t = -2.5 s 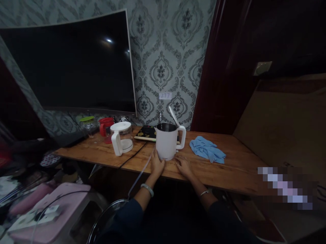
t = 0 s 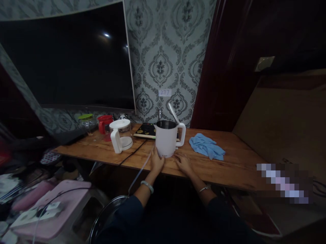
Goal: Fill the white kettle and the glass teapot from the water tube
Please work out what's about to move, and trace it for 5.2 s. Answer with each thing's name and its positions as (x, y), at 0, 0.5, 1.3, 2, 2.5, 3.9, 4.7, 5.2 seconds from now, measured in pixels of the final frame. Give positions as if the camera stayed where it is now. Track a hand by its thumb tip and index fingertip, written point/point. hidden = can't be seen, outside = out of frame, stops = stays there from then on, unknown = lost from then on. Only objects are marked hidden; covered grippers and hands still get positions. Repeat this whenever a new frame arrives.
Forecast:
right hand: (176, 160)/(173, 155) (176, 160)/(173, 155) (176, 160)/(173, 155) (176, 160)/(173, 155) (176, 160)/(173, 155) (177, 160)/(173, 156) (187, 146)/(184, 146) (187, 142)/(182, 145)

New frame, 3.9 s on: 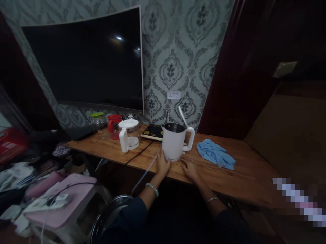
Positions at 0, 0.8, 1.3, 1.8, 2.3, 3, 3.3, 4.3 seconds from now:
right hand: (183, 165)/(179, 160) (194, 151)/(191, 151) (195, 147)/(189, 149) (183, 144)/(179, 143) (191, 144)/(185, 145) stops

